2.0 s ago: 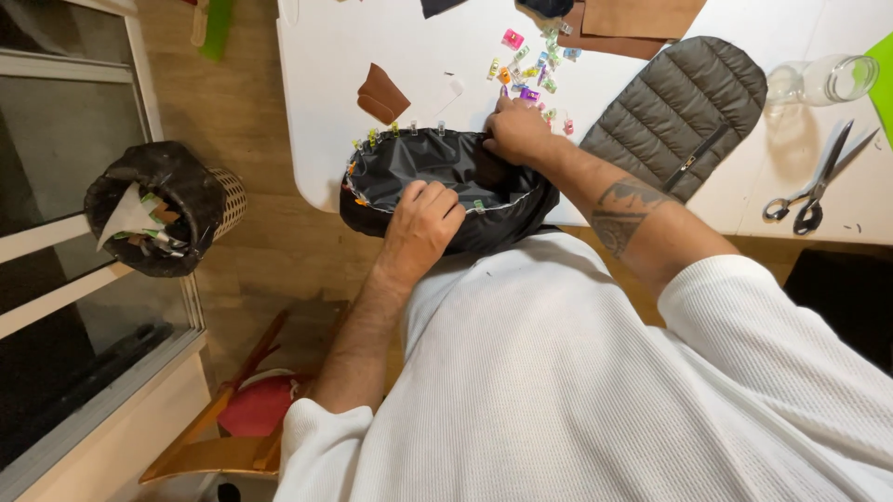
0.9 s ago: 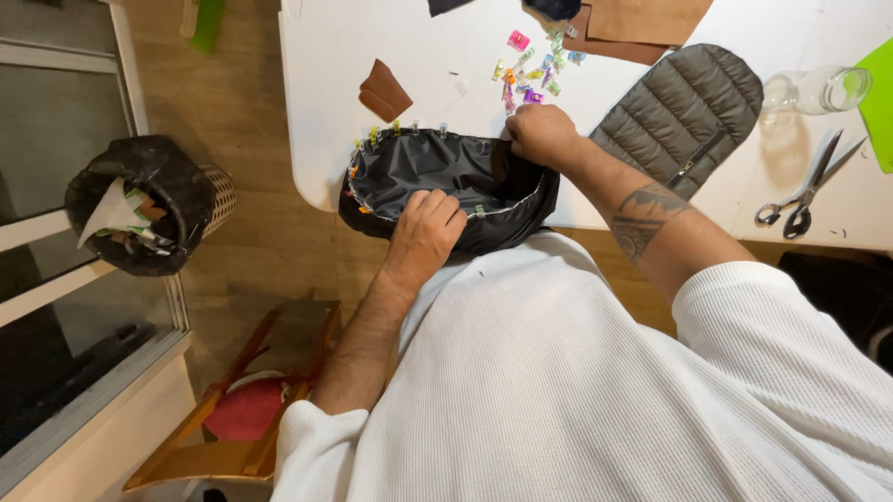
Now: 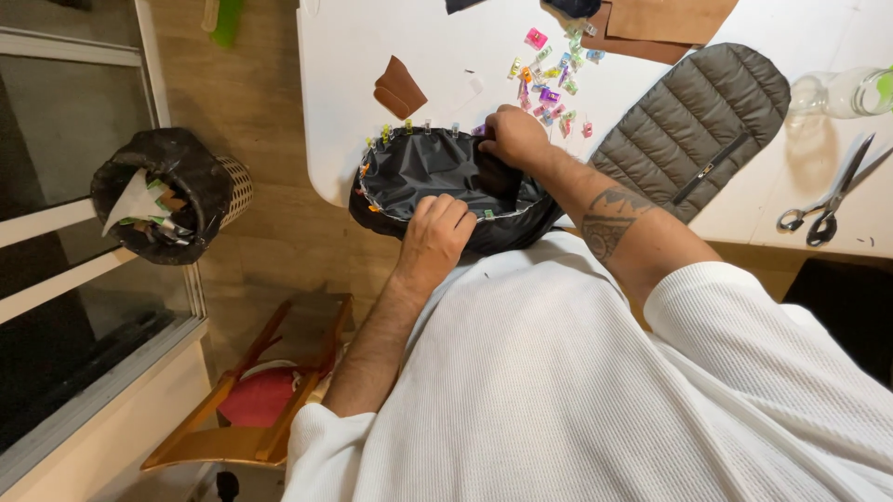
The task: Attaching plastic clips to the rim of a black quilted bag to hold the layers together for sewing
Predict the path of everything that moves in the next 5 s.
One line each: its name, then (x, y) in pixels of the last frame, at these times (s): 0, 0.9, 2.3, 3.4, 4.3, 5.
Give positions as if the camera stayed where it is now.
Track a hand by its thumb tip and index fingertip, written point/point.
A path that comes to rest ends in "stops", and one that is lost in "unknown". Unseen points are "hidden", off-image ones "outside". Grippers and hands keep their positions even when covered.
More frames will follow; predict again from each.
black quilted bag: (455, 190) (467, 208) (452, 205) (442, 190) (447, 192) (450, 192)
purple plastic clip: (479, 130) (471, 134) (471, 134) (469, 119) (472, 153) (470, 164)
left hand: (471, 213)/(469, 223) (477, 279)/(472, 277) (464, 189)/(455, 187) (454, 169)/(444, 176) (431, 180)/(425, 162) (435, 178)/(429, 169)
right hand: (484, 144)/(491, 135) (480, 170)/(491, 163) (502, 179)/(505, 172) (472, 124)/(471, 113) (478, 164)/(480, 149) (516, 55)/(523, 62)

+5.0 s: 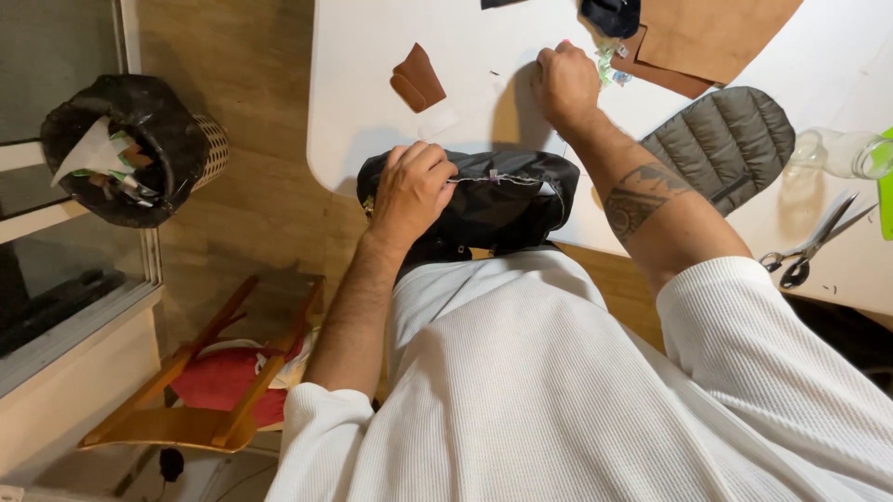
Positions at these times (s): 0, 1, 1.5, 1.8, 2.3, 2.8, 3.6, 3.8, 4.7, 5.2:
black quilted bag: (469, 202) (472, 198) (477, 194) (485, 190) (474, 139) (445, 155) (529, 211) (518, 236) (568, 234) (541, 232)
yellow-green plastic clip: hidden (532, 168) (534, 168) (501, 199) hidden hidden hidden hidden hidden hidden
left hand: (453, 185)/(451, 176) (522, 171)/(507, 173) (515, 174)/(514, 169) (492, 189)/(490, 196) (427, 231)/(424, 241) (404, 199)/(417, 203) (491, 201)/(518, 187) (507, 208)/(537, 199) (508, 203)/(505, 201) (494, 189)/(499, 169)
right hand: (545, 63)/(551, 72) (539, 163)/(540, 161) (555, 175)/(566, 154) (599, 170)/(606, 162) (625, 115)/(547, 119) (517, 158)/(527, 131) (552, 215)/(558, 204) (555, 247)/(564, 234) (632, 260)/(637, 243) (566, 203)/(582, 198)

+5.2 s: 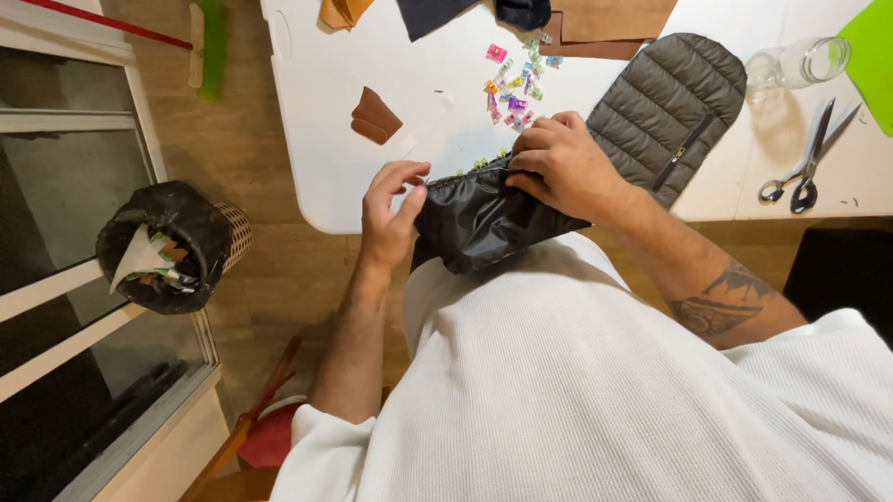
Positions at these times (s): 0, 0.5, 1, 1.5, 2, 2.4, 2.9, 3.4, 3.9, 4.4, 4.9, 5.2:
black quilted bag: (486, 212) (495, 207) (492, 205) (486, 202) (499, 197) (493, 203) (492, 207) (488, 206) (485, 205) (482, 211) (457, 196) (451, 180)
pink plastic clip: (557, 128) (557, 128) (557, 128) hidden hidden hidden hidden hidden (512, 132) (477, 168) (456, 155) hidden
left hand: (425, 184)/(430, 167) (449, 191)/(442, 174) (444, 185)/(440, 168) (438, 188)/(437, 162) (470, 173)/(468, 159) (472, 170)/(469, 158) (474, 168)/(470, 166) (463, 177)/(459, 178) (467, 176)/(463, 177) (468, 169)/(456, 182) (451, 151)/(436, 162) (500, 162)/(495, 139)
right hand: (502, 181)/(516, 173) (553, 177)/(566, 170) (554, 164)/(565, 163) (546, 154)/(548, 147) (542, 155)/(544, 139) (511, 164)/(519, 152) (513, 163)/(522, 156) (556, 126)/(560, 116) (506, 126)/(515, 120) (486, 171)/(485, 164) (528, 173)/(525, 150) (522, 179)/(529, 160)

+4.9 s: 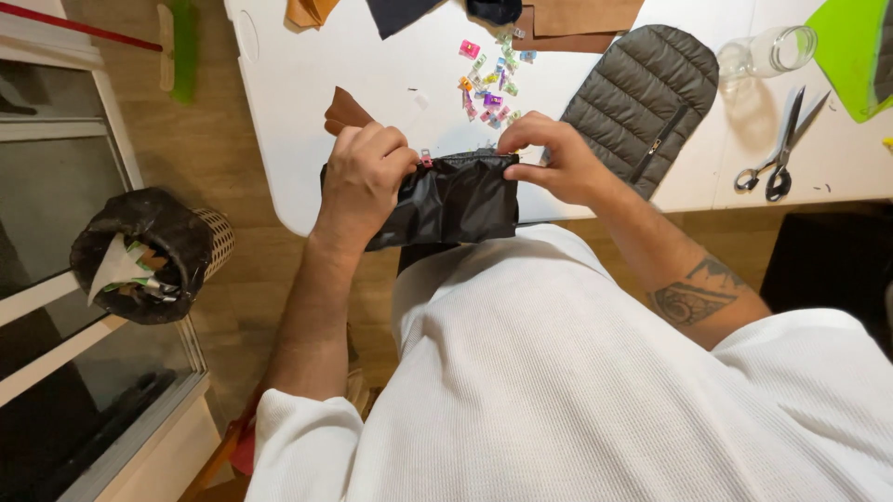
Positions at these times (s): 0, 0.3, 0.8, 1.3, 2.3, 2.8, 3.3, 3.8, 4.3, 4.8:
black quilted bag: (430, 199) (423, 183) (424, 189) (420, 197) (414, 201) (413, 208) (430, 213) (436, 219) (446, 227) (442, 236)
pink plastic clip: (426, 159) hidden hidden hidden hidden (431, 167) (444, 172) (446, 181) (468, 188) (467, 194)
pale green plastic clip: hidden hidden hidden (521, 116) (465, 168) (473, 168) (483, 168) (484, 175) hidden hidden
pink plastic clip: (512, 126) (512, 126) (512, 126) (512, 126) (512, 126) (512, 126) (512, 126) (496, 118) (453, 177) (445, 185)
left hand: (421, 154)/(406, 166) (471, 164)/(465, 141) (475, 169)/(464, 152) (468, 170)/(449, 172) (465, 174)/(451, 173) (376, 171)/(363, 141) (386, 185)/(372, 191) (390, 196)/(376, 200) (414, 197)/(403, 194) (427, 208)/(412, 186)
right hand: (500, 174)/(497, 151) (495, 180)/(501, 160) (493, 168)/(499, 161) (528, 114)/(517, 102) (469, 163)/(476, 148) (471, 174)/(469, 164) (507, 106)/(506, 107) (503, 112)/(506, 113) (457, 183)/(464, 170) (428, 213)/(427, 188)

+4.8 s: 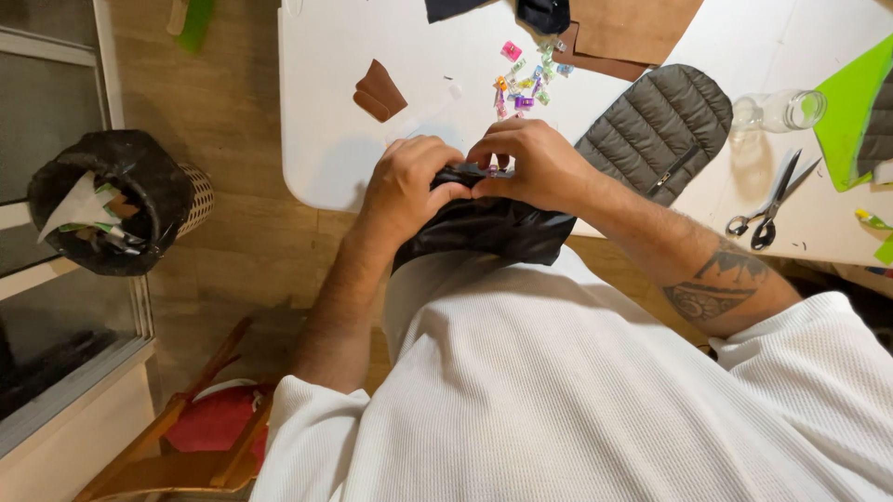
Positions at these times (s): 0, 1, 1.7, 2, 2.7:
green plastic clip: hidden (545, 88) (487, 161) (488, 159) hidden
left hand: (471, 187)/(462, 162) (452, 179)/(439, 165) (486, 163)/(477, 149) (484, 170)/(469, 130) (462, 157)/(473, 144)
right hand: (472, 191)/(477, 166) (548, 106)/(547, 77) (491, 159)/(500, 148) (492, 156)/(499, 143) (479, 166)/(488, 158)

